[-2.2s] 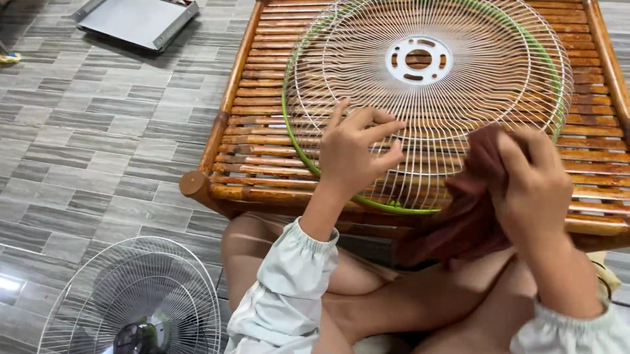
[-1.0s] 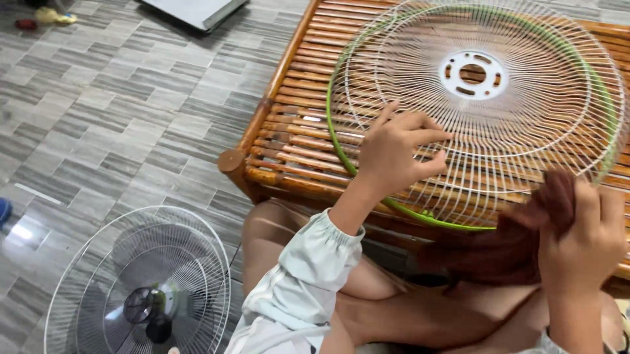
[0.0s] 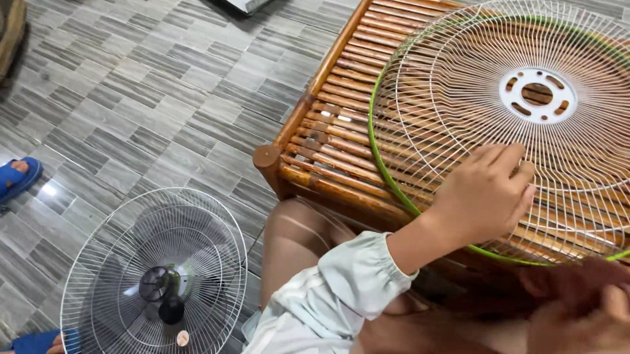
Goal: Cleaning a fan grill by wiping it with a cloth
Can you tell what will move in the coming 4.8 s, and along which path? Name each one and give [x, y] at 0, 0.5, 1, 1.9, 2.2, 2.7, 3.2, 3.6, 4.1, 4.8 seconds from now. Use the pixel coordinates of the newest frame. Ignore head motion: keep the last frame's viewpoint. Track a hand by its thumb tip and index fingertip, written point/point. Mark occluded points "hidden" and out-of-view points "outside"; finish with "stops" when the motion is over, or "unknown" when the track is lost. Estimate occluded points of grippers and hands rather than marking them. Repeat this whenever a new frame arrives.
brown cloth: [569, 287] [537, 234] [535, 250] [515, 209] [538, 256] [532, 235] [539, 246] [543, 265] [538, 260] [532, 254]
white fan grill with green rim: [529, 118] [533, 121] [521, 115] [527, 121] [531, 119] [529, 124] [531, 123] [538, 126] [536, 123] [541, 125]
left hand: [529, 185]/[522, 172] [523, 190]/[519, 182] [499, 170]/[505, 152] [488, 174]/[494, 165] [495, 169]/[500, 161] [491, 174]/[503, 163] [496, 167]/[495, 165] [494, 168]/[497, 168] [494, 164]/[500, 160] [486, 156]/[488, 157]
right hand: [570, 290]/[593, 280] [560, 156]/[561, 128] [589, 201]/[592, 170] [530, 110]/[534, 95] [580, 225]/[592, 200] [534, 135]/[549, 133] [565, 165]/[566, 141] [558, 249]/[569, 238] unknown

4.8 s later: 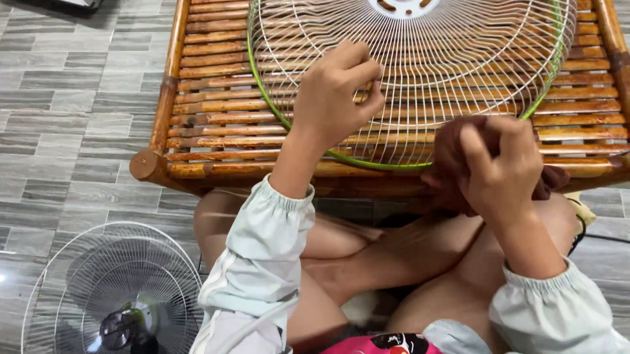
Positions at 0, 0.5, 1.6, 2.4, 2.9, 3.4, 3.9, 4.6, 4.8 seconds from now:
brown cloth: [453, 162] hidden [448, 118] [447, 193] [447, 169] [454, 134] [483, 185] [478, 143] [486, 179]
white fan grill with green rim: [408, 31] [412, 33] [415, 36] [424, 35] [415, 38] [406, 48] [402, 43] [407, 43] [410, 47]
left hand: [373, 84]/[374, 84] [376, 89]/[378, 85] [373, 89]/[370, 90] [366, 85]/[372, 83] [418, 132]/[422, 92] [416, 129]/[406, 92] [419, 121]/[404, 102] [420, 120]/[406, 97] [419, 126]/[405, 108]

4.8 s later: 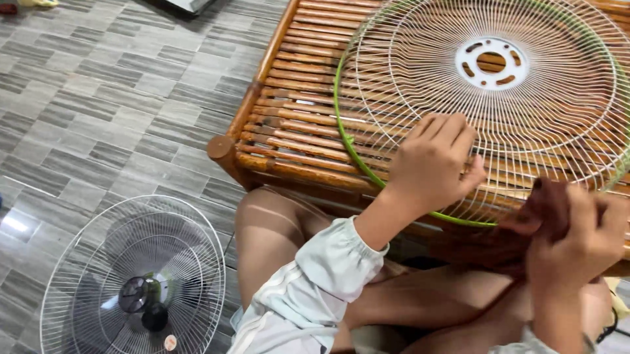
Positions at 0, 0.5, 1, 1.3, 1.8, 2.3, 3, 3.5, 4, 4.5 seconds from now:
brown cloth: [522, 226] [527, 207] [550, 218] [541, 241] [514, 171] [502, 235] [481, 172] [496, 242] [506, 214] [534, 214]
white fan grill with green rim: [487, 87] [489, 84] [490, 86] [487, 87] [502, 83] [503, 88] [510, 102] [510, 108] [505, 108] [491, 87]
left hand: [477, 157]/[467, 138] [480, 156]/[472, 142] [476, 153]/[471, 138] [471, 155]/[466, 135] [474, 161]/[474, 135] [472, 155]/[468, 139] [469, 168]/[467, 151] [475, 167]/[470, 154] [480, 168]/[473, 149] [481, 154]/[478, 134]
right hand: [553, 202]/[564, 184] [547, 137]/[547, 115] [582, 163]/[562, 159] [543, 219]/[574, 207] [514, 77]/[529, 60] [527, 216]/[547, 195] [498, 70]/[508, 71] [526, 223]/[540, 195] [531, 117]/[543, 114] [556, 189]/[557, 150]

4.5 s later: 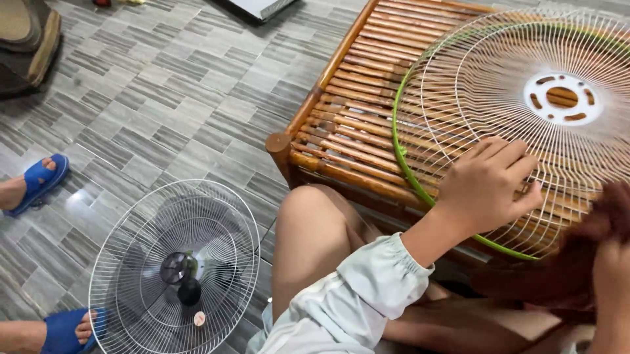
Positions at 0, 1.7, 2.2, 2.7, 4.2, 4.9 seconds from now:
brown cloth: [581, 254] [559, 248] [562, 242] [552, 245] [557, 239] [557, 213]
white fan grill with green rim: [551, 118] [543, 129] [546, 120] [544, 116] [536, 114] [544, 119]
left hand: [534, 180]/[533, 161] [522, 179]/[516, 162] [517, 163]/[511, 153] [513, 168]/[511, 149] [508, 166]/[504, 151] [508, 176]/[507, 159]
right hand: [607, 231]/[611, 191] [576, 169]/[603, 160] [599, 195]/[606, 176] [586, 164]/[595, 150] [593, 180]/[598, 151] [563, 125]/[577, 105]

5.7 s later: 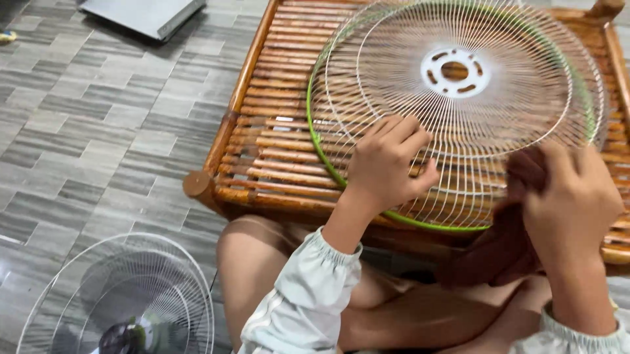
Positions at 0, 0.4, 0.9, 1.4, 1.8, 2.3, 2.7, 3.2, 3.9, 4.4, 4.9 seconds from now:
brown cloth: [507, 226] [502, 188] [521, 230] [490, 171] [525, 218] [542, 215] [484, 182] [496, 231] [489, 196] [501, 229] [476, 182]
white fan grill with green rim: [455, 96] [460, 89] [467, 93] [468, 92] [465, 90] [473, 98] [474, 86] [467, 92] [471, 93] [471, 96] [460, 94]
left hand: [430, 159]/[426, 143] [431, 149]/[426, 137] [434, 147]/[435, 135] [434, 151]/[436, 134] [428, 145]/[428, 131] [412, 138]/[423, 125] [448, 143]/[449, 135] [444, 138]/[445, 136] [468, 156]/[448, 135] [464, 158]/[441, 146] [454, 155]/[433, 140]
right hand: [525, 175]/[538, 153] [493, 108]/[487, 90] [541, 212]/[549, 186] [468, 78]/[472, 69] [546, 182]/[553, 154] [578, 182]/[597, 136] [469, 86]/[479, 63] [501, 227]/[509, 206] [494, 109]/[499, 96] [524, 188]/[533, 171] [466, 89]/[475, 75]

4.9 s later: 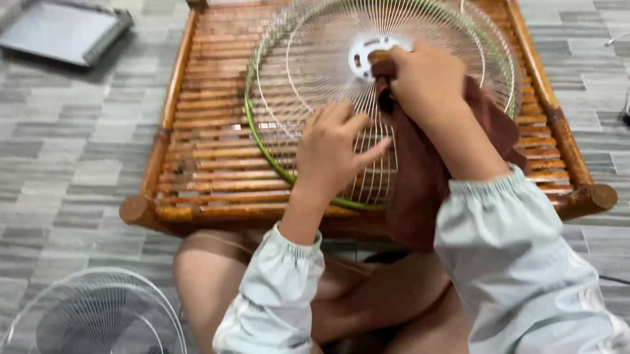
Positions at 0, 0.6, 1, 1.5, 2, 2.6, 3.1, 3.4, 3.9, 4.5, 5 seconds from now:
brown cloth: [418, 162] [455, 203] [423, 154] [450, 220] [459, 228] [385, 192] [398, 188] [409, 213] [411, 210] [408, 204] [424, 212]
white fan grill with green rim: [382, 83] [382, 85] [391, 82] [397, 90] [392, 91] [388, 89] [388, 89] [388, 90] [394, 94] [388, 99] [383, 94]
left hand: [387, 141]/[366, 130] [371, 138]/[363, 132] [373, 133]/[369, 131] [366, 129]/[357, 136] [400, 145]/[399, 131] [370, 145]/[376, 133] [373, 141]/[375, 130] [371, 139]/[376, 133] [373, 144]/[381, 132] [373, 139]/[374, 137] [369, 140]/[376, 134]
right hand: [395, 75]/[400, 61] [474, 177]/[489, 145] [392, 60]/[399, 42] [441, 220]/[468, 200] [441, 230]/[467, 238] [392, 172]/[394, 144] [392, 105]/[392, 81] [402, 215]/[410, 198] [399, 140]/[406, 129] [412, 156]/[420, 139] [426, 182]/[434, 171]

